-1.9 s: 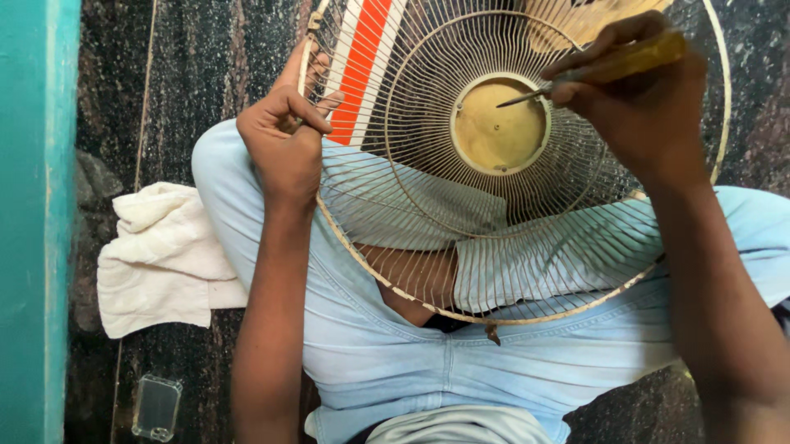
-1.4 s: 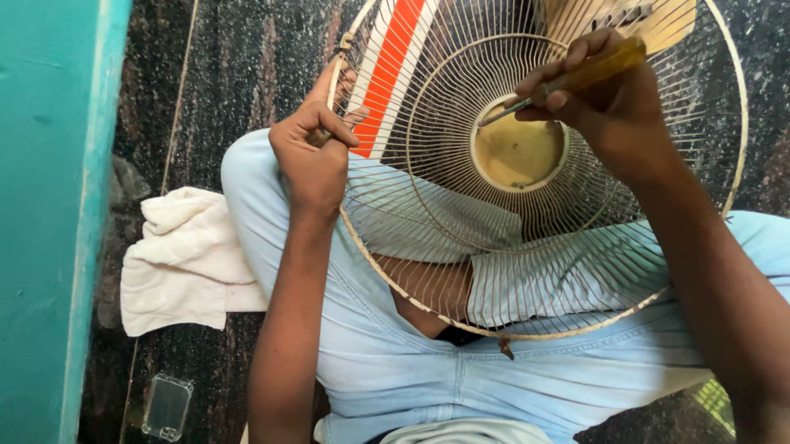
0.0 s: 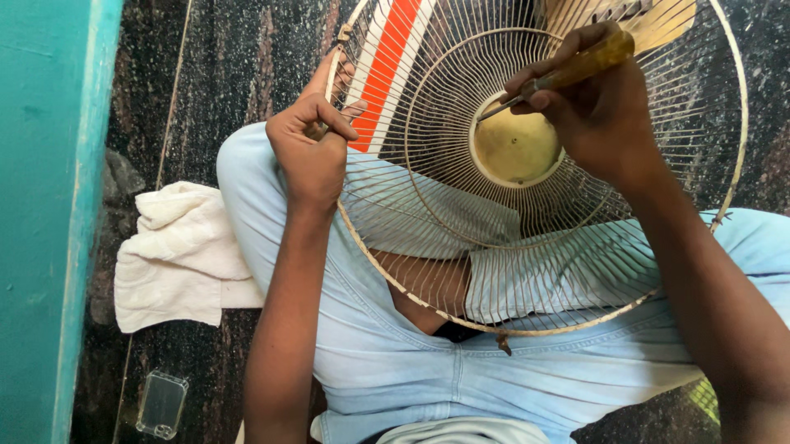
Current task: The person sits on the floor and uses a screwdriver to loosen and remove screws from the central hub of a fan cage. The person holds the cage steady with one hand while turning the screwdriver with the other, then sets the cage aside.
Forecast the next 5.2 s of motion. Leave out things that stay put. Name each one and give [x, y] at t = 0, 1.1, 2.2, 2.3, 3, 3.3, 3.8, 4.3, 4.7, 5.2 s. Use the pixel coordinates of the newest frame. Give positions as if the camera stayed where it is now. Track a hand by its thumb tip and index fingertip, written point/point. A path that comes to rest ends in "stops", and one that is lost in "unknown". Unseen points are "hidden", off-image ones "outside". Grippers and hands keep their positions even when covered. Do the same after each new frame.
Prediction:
yellow-handled screwdriver: [559, 78] [545, 74] [531, 86] [531, 86] [529, 83] [531, 86] [528, 83] [517, 85] [517, 84] [524, 74]
left hand: [343, 127]/[351, 129] [463, 110]/[471, 101] [518, 104]/[521, 72] [518, 103]/[521, 72] [529, 106]/[515, 71] [532, 106]/[531, 56] [534, 105]/[520, 69] [531, 102]/[509, 72] [535, 100]/[499, 82] [534, 94]/[524, 50]
right hand: [534, 91]/[561, 59] [521, 90]/[550, 50] [511, 95]/[533, 68] [511, 97]/[535, 66] [510, 98]/[524, 75] [517, 103]/[523, 83] [510, 107]/[515, 89] [502, 112]/[507, 85] [502, 104]/[509, 84] [502, 104]/[507, 82]

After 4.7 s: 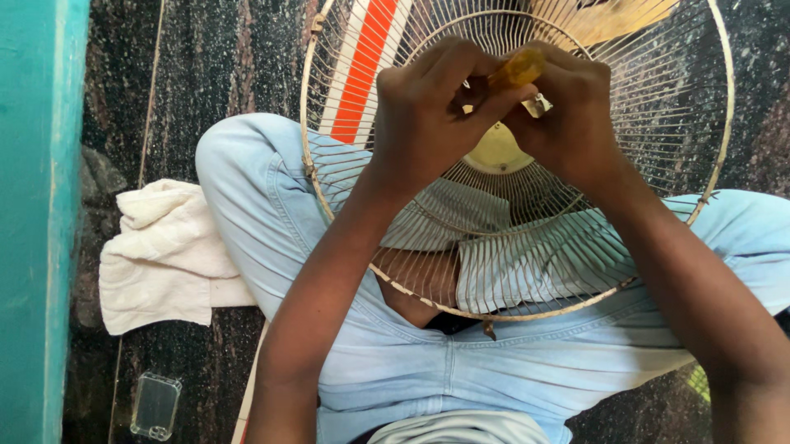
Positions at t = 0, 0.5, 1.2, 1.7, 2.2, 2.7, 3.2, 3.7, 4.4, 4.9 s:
yellow-handled screwdriver: [507, 75] [515, 64] [516, 73] [518, 73] [518, 70] [517, 69] [515, 63] [516, 64] [510, 74] [510, 51]
left hand: [527, 92]/[489, 73] [526, 85]/[514, 40] [536, 91]/[508, 50] [522, 87]/[529, 39] [516, 81]/[529, 36] [506, 64]/[541, 32] [510, 66]/[538, 19] [528, 79]/[523, 17] [528, 85]/[532, 31] [513, 60]/[506, 19]

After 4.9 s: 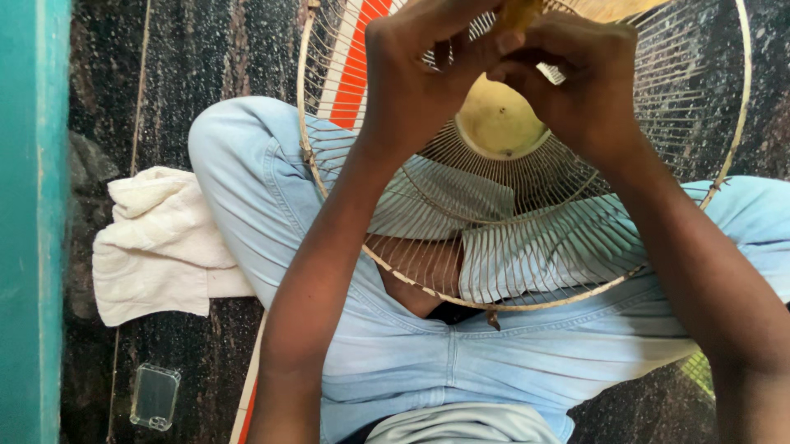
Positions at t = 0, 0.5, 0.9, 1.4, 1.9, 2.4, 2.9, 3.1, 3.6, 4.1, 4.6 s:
yellow-handled screwdriver: [510, 27] [483, 49] [492, 49] [516, 16] stops
left hand: [513, 36]/outside [498, 18]/[490, 10] [506, 15]/[495, 5] [520, 25]/outside [516, 28]/outside [515, 21]/outside [526, 24]/outside [522, 30]/outside [511, 23]/outside stops
right hand: [494, 72]/[503, 47] [489, 67]/[493, 40] [499, 55]/[505, 38] [495, 49]/[502, 21] [494, 55]/[502, 21] [493, 58]/[504, 32] [496, 51]/[505, 18] [493, 46]/[514, 20] [495, 44]/[515, 24] stops

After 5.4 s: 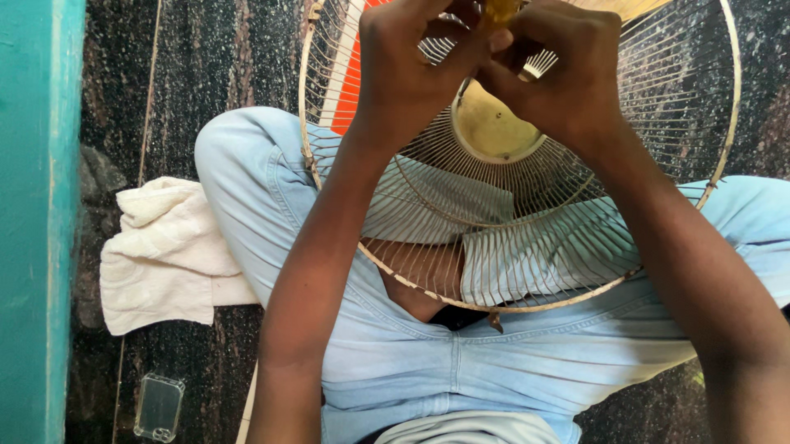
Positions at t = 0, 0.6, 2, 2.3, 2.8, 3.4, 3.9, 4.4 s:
yellow-handled screwdriver: [494, 21] [520, 34] [534, 21] stops
left hand: [504, 28]/outside [426, 6]/[412, 4] [323, 47]/[422, 43] [333, 68]/[413, 68] [338, 65]/[418, 71] [386, 78]/[417, 72] [355, 65]/[401, 59] [354, 67]/[408, 67]
right hand: [483, 54]/[492, 31] [509, 45]/[512, 37] [518, 35]/[510, 25] [514, 36]/[505, 28] [512, 44]/[501, 26] [518, 43]/[505, 32] [513, 47]/[500, 27] [521, 43]/[505, 26]

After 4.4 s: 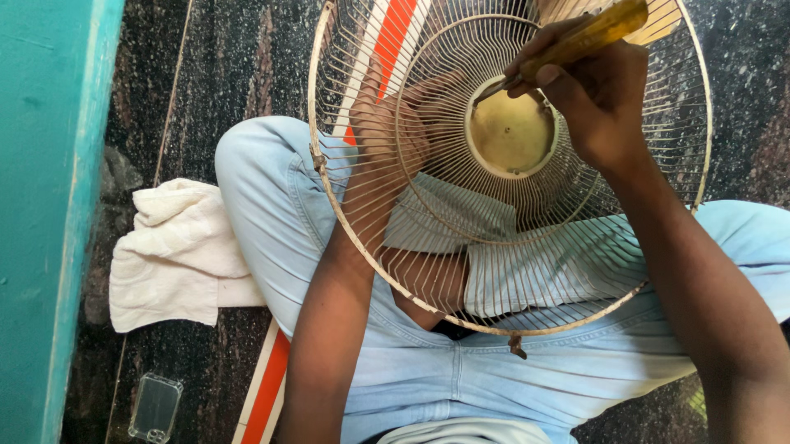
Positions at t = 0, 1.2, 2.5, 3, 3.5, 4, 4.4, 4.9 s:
left hand: [374, 78]/[427, 82] [364, 62]/[447, 68] [362, 58]/[438, 61] [362, 53]/[441, 53] [365, 57]/[441, 59] [361, 51]/[442, 52] [363, 50]/[441, 50] [363, 60]/[433, 56]
right hand: [546, 70]/[530, 53] [538, 75]/[530, 59] [530, 66]/[543, 55] [535, 65]/[548, 52] [536, 58]/[547, 51] [534, 57]/[545, 48] [530, 54]/[542, 50] [509, 74]/[525, 51]

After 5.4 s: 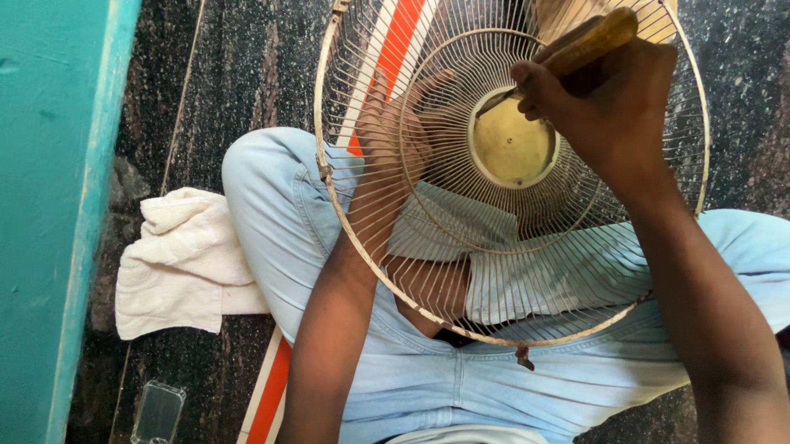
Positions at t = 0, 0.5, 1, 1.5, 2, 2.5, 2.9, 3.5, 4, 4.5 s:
yellow-handled screwdriver: [557, 65] [550, 67] [549, 91] [552, 84] [550, 93] [551, 93] [549, 96] [548, 83] [542, 84] [543, 75]
left hand: [370, 73]/[443, 72] [364, 84]/[423, 74] [368, 76]/[440, 78] [368, 76]/[441, 74] [367, 74]/[437, 71] [365, 75]/[438, 73] [366, 88]/[431, 85] [367, 80]/[437, 77] [372, 75]/[439, 67] [381, 74]/[439, 65]
right hand: [524, 71]/[535, 69] [506, 85]/[522, 72] [519, 112]/[523, 96] [539, 112]/[539, 93] [533, 117]/[534, 98] [533, 118]/[536, 103] [531, 119]/[531, 105] [512, 85]/[509, 80] [507, 98]/[512, 79] [500, 86]/[506, 77]

